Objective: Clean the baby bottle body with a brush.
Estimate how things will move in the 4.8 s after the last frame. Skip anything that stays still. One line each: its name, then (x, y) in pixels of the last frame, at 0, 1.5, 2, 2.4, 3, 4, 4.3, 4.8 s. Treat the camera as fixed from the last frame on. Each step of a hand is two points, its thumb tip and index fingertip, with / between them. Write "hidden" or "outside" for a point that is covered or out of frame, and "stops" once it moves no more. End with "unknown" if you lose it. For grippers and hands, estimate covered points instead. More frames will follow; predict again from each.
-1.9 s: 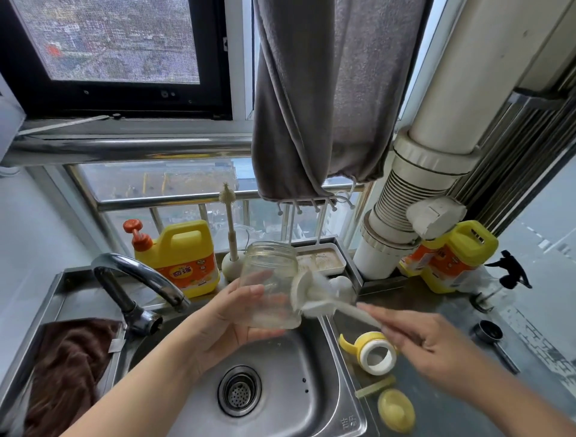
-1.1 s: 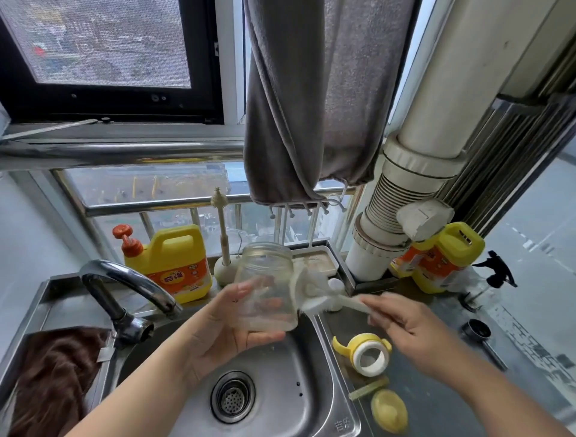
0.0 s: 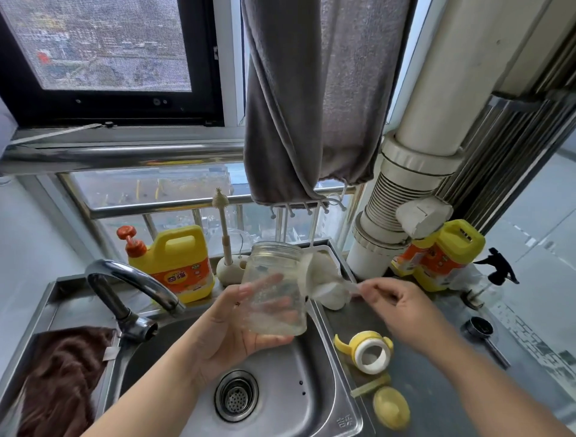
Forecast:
clear baby bottle body: (275, 289) (279, 322) (278, 327) (268, 314) (255, 312) (261, 320) (283, 334) (326, 304)
white bottle brush: (340, 284) (336, 310) (334, 306) (332, 327) (301, 337) (290, 321) (312, 319) (402, 338)
left hand: (264, 297)/(292, 278) (283, 344)/(281, 276) (276, 359)/(276, 277) (268, 327)/(272, 289) (250, 327)/(260, 312) (258, 329)/(266, 318) (273, 339)/(280, 327) (332, 334)/(303, 275)
right hand: (361, 287)/(349, 292) (362, 315)/(352, 316) (357, 311)/(350, 324) (359, 318)/(358, 330) (327, 322)/(331, 332) (309, 319)/(312, 323) (335, 321)/(332, 325) (429, 355)/(424, 359)

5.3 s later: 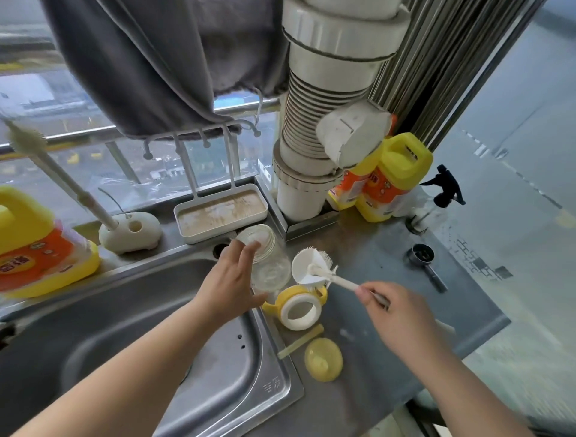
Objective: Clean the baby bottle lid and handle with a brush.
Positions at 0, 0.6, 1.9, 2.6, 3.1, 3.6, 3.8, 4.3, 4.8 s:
clear baby bottle body: (265, 259) (283, 264) (271, 279) (271, 279) (271, 279) (271, 279) (271, 279) (271, 279) hidden
white bottle brush: (335, 278) (332, 278) (320, 268) (197, 263) (81, 313) (64, 289) (47, 338) (80, 297) (48, 328)
translucent white bottle lid: (260, 240) (260, 240) (269, 245) (117, 275) outside outside outside outside outside
left hand: (264, 306)/(259, 247) (265, 290)/(273, 269) (270, 259)/(268, 223) (133, 305)/(138, 277) outside outside outside outside outside
right hand: (359, 286)/(356, 291) (355, 283)/(352, 286) (345, 279)/(340, 279) (228, 265)/(222, 264) (118, 307)/(111, 309) (108, 289)/(82, 301) (80, 325)/(74, 333) (122, 298)/(99, 310) (97, 326)/(74, 338)

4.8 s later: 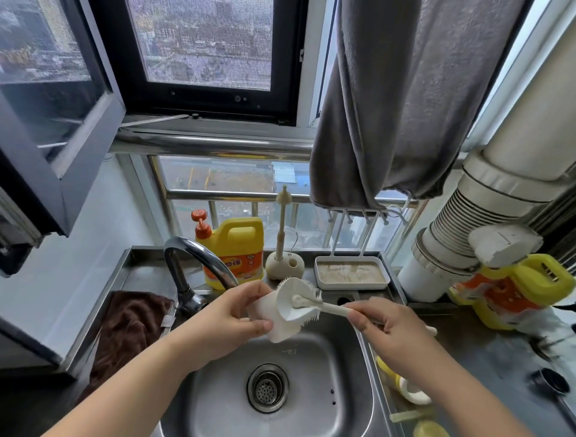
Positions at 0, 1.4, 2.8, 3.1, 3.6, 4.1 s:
white bottle brush: (322, 306) (345, 310) (345, 309) (335, 313) (346, 326) (360, 304)
translucent white bottle lid: (272, 316) (279, 302) (293, 325) (286, 313) (294, 304) (299, 308)
left hand: (277, 328)/(279, 310) (271, 324)/(257, 307) (295, 318)/(299, 314) (298, 325)/(295, 310) (292, 310)/(292, 314) (284, 311)/(285, 309)
right hand: (346, 315)/(338, 316) (366, 320)/(356, 318) (368, 319)/(356, 317) (360, 324)/(346, 322) (369, 325)/(355, 327) (386, 311)/(372, 308)

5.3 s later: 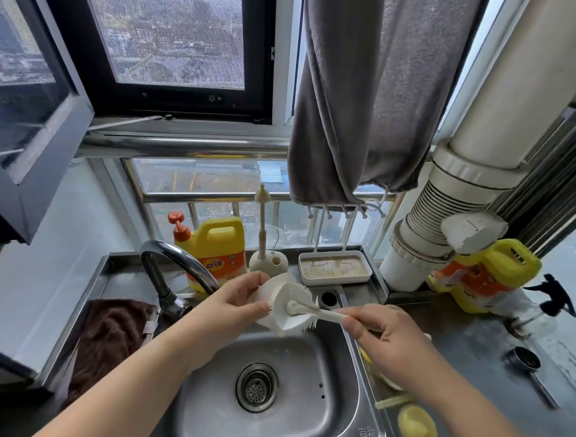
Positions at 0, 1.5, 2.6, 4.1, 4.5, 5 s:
white bottle brush: (318, 313) (324, 305) (336, 317) (326, 305) (330, 312) (345, 290)
translucent white bottle lid: (272, 302) (282, 322) (274, 295) (287, 318) (275, 297) (281, 298)
left hand: (278, 307)/(282, 300) (270, 336)/(277, 301) (267, 316)/(270, 302) (278, 312)/(277, 313) (264, 305)/(267, 301) (262, 301)/(267, 293)
right hand: (341, 321)/(327, 316) (350, 314)/(336, 310) (362, 323)/(340, 306) (344, 299)/(341, 317) (357, 310)/(347, 318) (367, 284)/(364, 305)

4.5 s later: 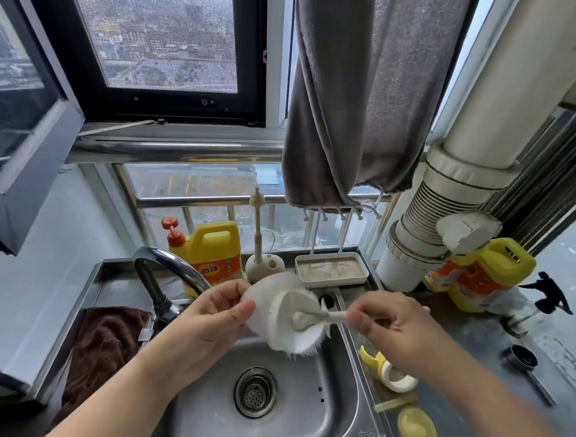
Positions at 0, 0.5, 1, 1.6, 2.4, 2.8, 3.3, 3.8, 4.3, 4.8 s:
white bottle brush: (326, 317) (341, 294) (323, 292) (334, 292) (328, 292) (315, 308) (326, 291) (346, 291) (349, 298) (330, 294)
translucent white bottle lid: (269, 304) (275, 305) (274, 307) (275, 303) (278, 303) (283, 312) (299, 311) (287, 295) (282, 289) (293, 314)
left hand: (258, 313)/(262, 308) (256, 309)/(261, 300) (262, 286)/(275, 286) (269, 299)/(275, 296) (272, 301)/(275, 302) (288, 313)/(294, 296) (284, 306)/(292, 305) (272, 298)/(273, 301) (255, 293)/(272, 277) (290, 301)/(293, 307)
right hand: (353, 316)/(343, 323) (363, 288)/(360, 309) (345, 304)/(342, 318) (360, 296)/(359, 310) (348, 298)/(340, 316) (334, 310)/(336, 328) (347, 294)/(344, 311) (367, 295)/(360, 310) (367, 298)/(356, 323) (353, 296)/(344, 314)

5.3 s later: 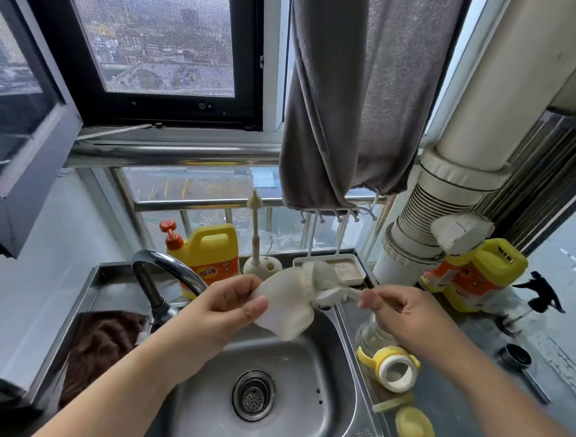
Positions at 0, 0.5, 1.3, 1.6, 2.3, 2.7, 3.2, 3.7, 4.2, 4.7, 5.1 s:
white bottle brush: (342, 289) (323, 300) (326, 302) (320, 296) (326, 290) (335, 283) (321, 302) (325, 286) (338, 290) (323, 301) (321, 295)
translucent white bottle lid: (284, 305) (287, 318) (282, 325) (291, 322) (287, 316) (274, 293) (269, 317) (285, 315) (275, 298) (279, 322) (297, 321)
left hand: (275, 301)/(273, 311) (277, 310)/(280, 311) (278, 314)/(281, 317) (283, 308)/(288, 309) (272, 302)/(275, 308) (249, 300)/(258, 295) (280, 310)/(289, 295) (279, 304)/(285, 309) (261, 307)/(266, 302) (286, 316)/(283, 314) (285, 315)/(292, 307)
right hand: (362, 289)/(355, 308) (343, 298)/(337, 320) (349, 303)/(342, 324) (344, 295)/(338, 316) (349, 288)/(339, 308) (351, 286)/(345, 307) (342, 302)/(339, 321) (349, 288)/(346, 305) (356, 291)/(351, 312) (346, 301)/(345, 319) (344, 293)/(342, 313)

